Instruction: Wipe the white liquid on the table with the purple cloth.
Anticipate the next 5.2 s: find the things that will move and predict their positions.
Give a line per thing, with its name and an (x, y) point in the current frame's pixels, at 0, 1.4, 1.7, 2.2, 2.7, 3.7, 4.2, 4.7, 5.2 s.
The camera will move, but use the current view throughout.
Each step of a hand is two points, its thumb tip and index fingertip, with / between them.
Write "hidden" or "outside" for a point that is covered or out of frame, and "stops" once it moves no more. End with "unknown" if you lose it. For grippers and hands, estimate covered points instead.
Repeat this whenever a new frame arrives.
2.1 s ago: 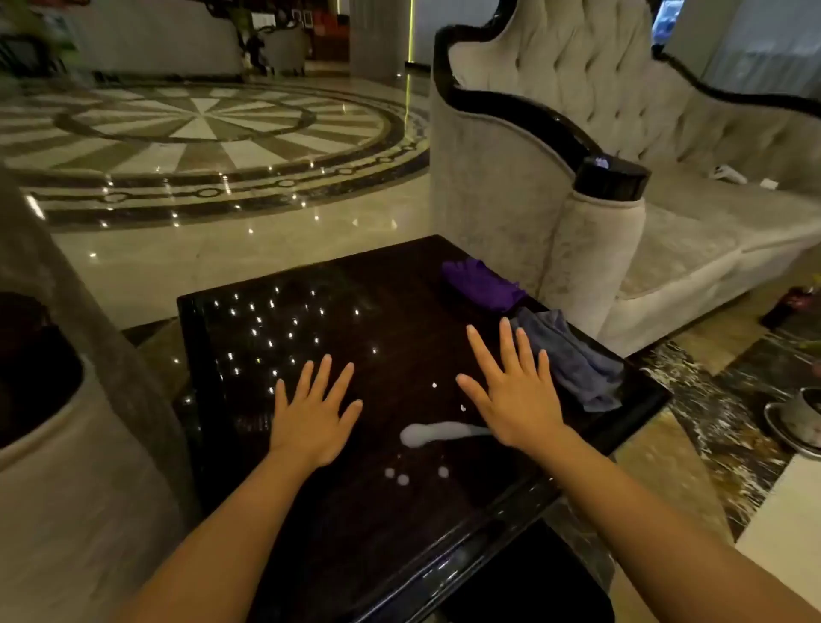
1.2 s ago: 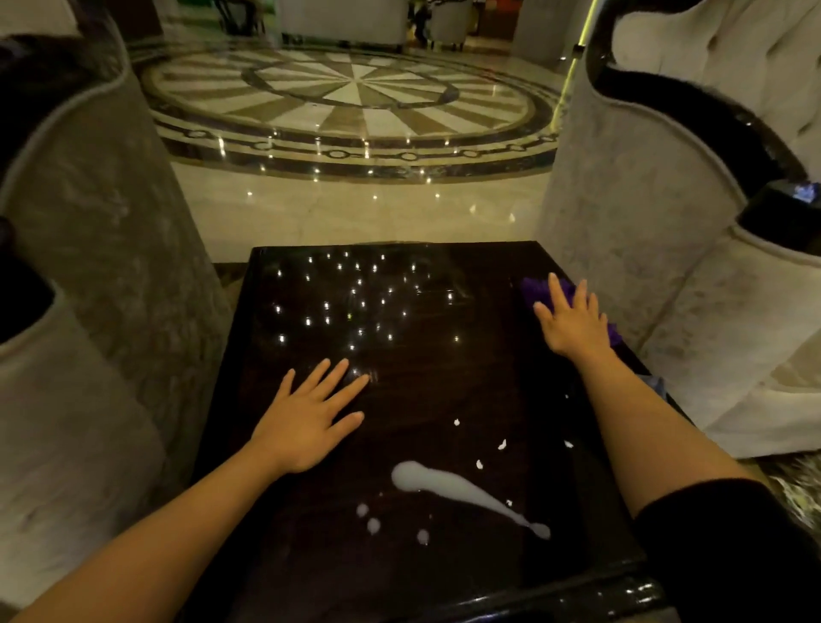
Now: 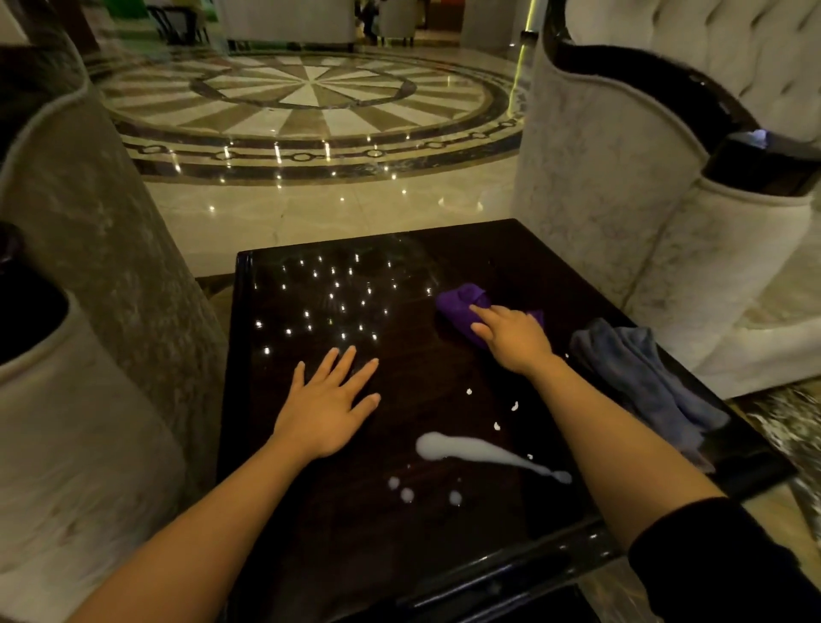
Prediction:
purple cloth: (481, 315) (430, 606) outside (582, 365) (582, 334) (529, 410) (469, 521) outside (534, 621)
left hand: (377, 392)/(372, 354) (364, 434)/(356, 392) (365, 436)/(356, 393) (363, 434)/(355, 392) (363, 432)/(356, 392) (362, 438)/(355, 397) (366, 440)/(359, 398) (360, 435)/(361, 399) outside
right hand: (472, 324)/(471, 305) (450, 621)/(433, 587) (487, 617)/(459, 572) (587, 361)/(583, 347) (589, 334)/(592, 322) (531, 417)/(522, 390) (480, 520)/(468, 479) outside/(465, 600) (542, 600)/(539, 544)

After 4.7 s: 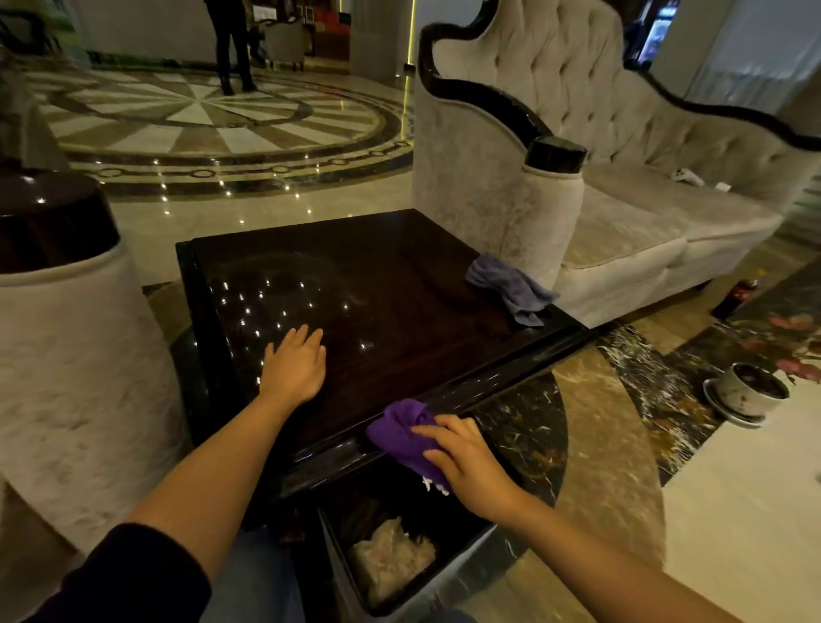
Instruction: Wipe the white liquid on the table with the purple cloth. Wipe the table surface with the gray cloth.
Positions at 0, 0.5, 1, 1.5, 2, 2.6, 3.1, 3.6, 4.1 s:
purple cloth: (410, 439) (447, 401) (449, 395) (449, 386) (451, 379) (454, 291) (435, 231) (426, 235) (436, 242)
left hand: (321, 345)/(317, 326) (426, 516)/(440, 450) (445, 516)/(450, 461) (454, 505)/(467, 439) (446, 530)/(453, 463) (331, 319)/(324, 285) (328, 302)/(320, 282) stops
right hand: (423, 443)/(408, 419) (452, 399)/(448, 376) (456, 398)/(451, 376) (457, 391)/(453, 369) (456, 382)/(453, 362) (450, 287)/(456, 275) (443, 233)/(442, 225) (430, 244)/(434, 240) (486, 274)/(492, 256)

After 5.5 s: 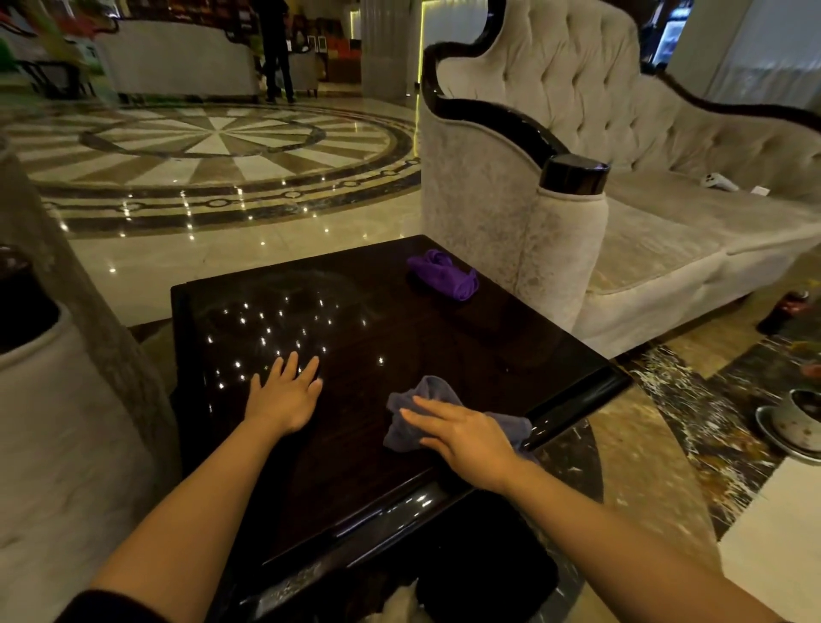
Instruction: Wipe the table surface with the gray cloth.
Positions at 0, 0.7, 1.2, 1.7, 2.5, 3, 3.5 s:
gray cloth: (446, 419) (487, 374) (487, 334) (431, 339) (389, 475) (437, 470) (521, 331)
left hand: (317, 379)/(311, 354) (311, 404)/(306, 374) stops
right hand: (418, 435)/(398, 404) (462, 341)/(446, 317) (466, 317)/(470, 303) (408, 338)/(404, 321) (358, 492)/(333, 468) (420, 442)/(400, 428) (498, 305)/(495, 294)

